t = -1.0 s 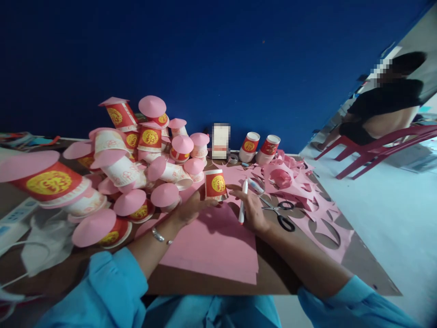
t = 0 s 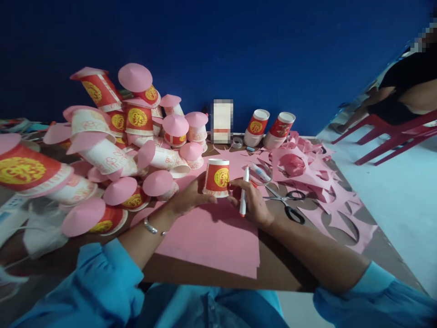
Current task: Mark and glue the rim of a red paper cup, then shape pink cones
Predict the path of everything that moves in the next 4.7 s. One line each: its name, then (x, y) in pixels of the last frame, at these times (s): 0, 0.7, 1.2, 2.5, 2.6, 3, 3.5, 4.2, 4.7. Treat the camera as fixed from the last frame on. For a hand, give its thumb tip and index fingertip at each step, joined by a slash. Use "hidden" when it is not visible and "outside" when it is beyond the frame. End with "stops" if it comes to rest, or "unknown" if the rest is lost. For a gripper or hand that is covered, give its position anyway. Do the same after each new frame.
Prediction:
right hand: (227, 198)/(228, 183) (229, 194)/(233, 176) (230, 193)/(235, 173) (226, 202)/(229, 183) (227, 199)/(231, 181) (227, 199)/(230, 181) (234, 194)/(232, 181) (227, 197)/(230, 180) (227, 198)/(228, 182)

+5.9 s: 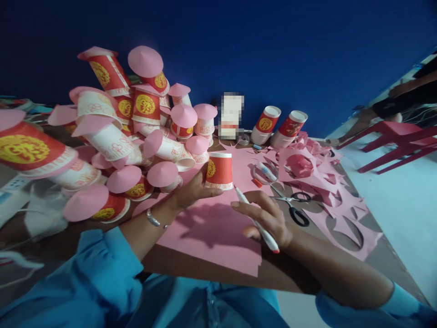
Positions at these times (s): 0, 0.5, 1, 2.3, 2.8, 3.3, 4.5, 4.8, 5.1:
red paper cup with gold emblem: (219, 170) (220, 171) (221, 172) (219, 171) (224, 179) hidden (223, 178) stops
white marker with orange end: (257, 220) (261, 201) (252, 195) (268, 193) (265, 211) (257, 209) (259, 201) stops
left hand: (226, 191)/(225, 166) (224, 192)/(228, 173) (227, 192)/(231, 169) (225, 192)/(227, 175) (235, 205)/(227, 175) unknown
right hand: (246, 235)/(228, 204) (245, 204)/(241, 186) (236, 198)/(238, 182) (254, 194)/(245, 177) (246, 199)/(247, 195) (240, 197)/(237, 192) (245, 189)/(242, 189) stops

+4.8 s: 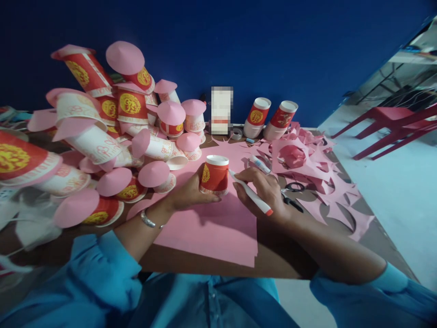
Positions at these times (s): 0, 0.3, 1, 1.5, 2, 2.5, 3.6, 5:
white marker with orange end: (251, 193) (251, 193) (252, 203) (241, 206) (239, 205) (239, 206) (246, 199) (239, 207)
right hand: (236, 183)/(233, 182) (236, 184)/(233, 183) (236, 191)/(232, 192) (227, 195)/(223, 191) (225, 195)/(222, 194) (226, 195)/(222, 197) (232, 188)/(228, 188) (225, 197)/(223, 194)

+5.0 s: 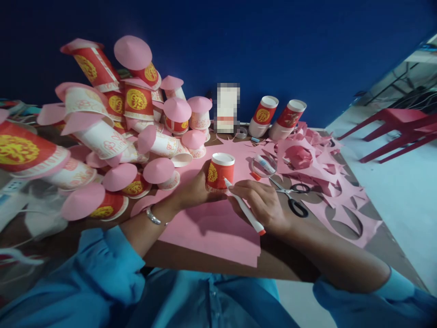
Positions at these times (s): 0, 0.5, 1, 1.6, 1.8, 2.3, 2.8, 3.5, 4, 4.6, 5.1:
white marker with orange end: (244, 207) (246, 203) (252, 197) (255, 199) (254, 202) (251, 200) (248, 205) (259, 191) (254, 174) (250, 175) (253, 172)
left hand: (232, 198)/(222, 167) (233, 196)/(222, 169) (230, 194)/(225, 172) (232, 194)/(226, 175) (232, 194)/(225, 172) (231, 198)/(225, 171) (232, 198)/(222, 172) (229, 195)/(225, 169) (215, 193)/(230, 167) (228, 197)/(220, 160) (222, 191)/(229, 164)
right hand: (230, 196)/(228, 193) (234, 191)/(230, 191) (239, 185)/(235, 185) (240, 188)/(235, 185) (239, 190)/(234, 187) (238, 188)/(234, 186) (235, 192)/(232, 195) (242, 188)/(240, 178) (230, 204)/(243, 157) (228, 192)/(241, 157) (229, 194)/(244, 155)

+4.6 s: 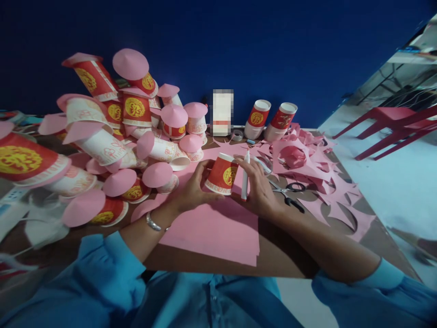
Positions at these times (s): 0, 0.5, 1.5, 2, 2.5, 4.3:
white marker with orange end: (246, 176) (248, 173) (250, 203) (242, 204) (244, 201) (250, 201)
right hand: (225, 193)/(236, 158) (227, 195)/(238, 157) (236, 195)/(230, 191) (229, 195)/(227, 194) (231, 192)/(229, 191) (236, 191)/(234, 191)

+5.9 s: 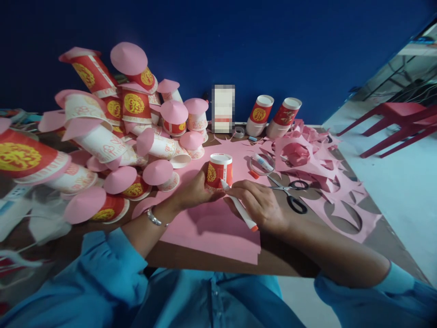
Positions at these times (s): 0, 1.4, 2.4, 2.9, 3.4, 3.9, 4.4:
white marker with orange end: (240, 206) (247, 199) (242, 204) (247, 198) (248, 197) (250, 204) (247, 202)
right hand: (227, 198)/(225, 195) (235, 187)/(232, 188) (229, 195)/(225, 192) (234, 189)/(230, 186) (235, 187)/(232, 185) (236, 194)/(233, 192) (233, 193)/(230, 190)

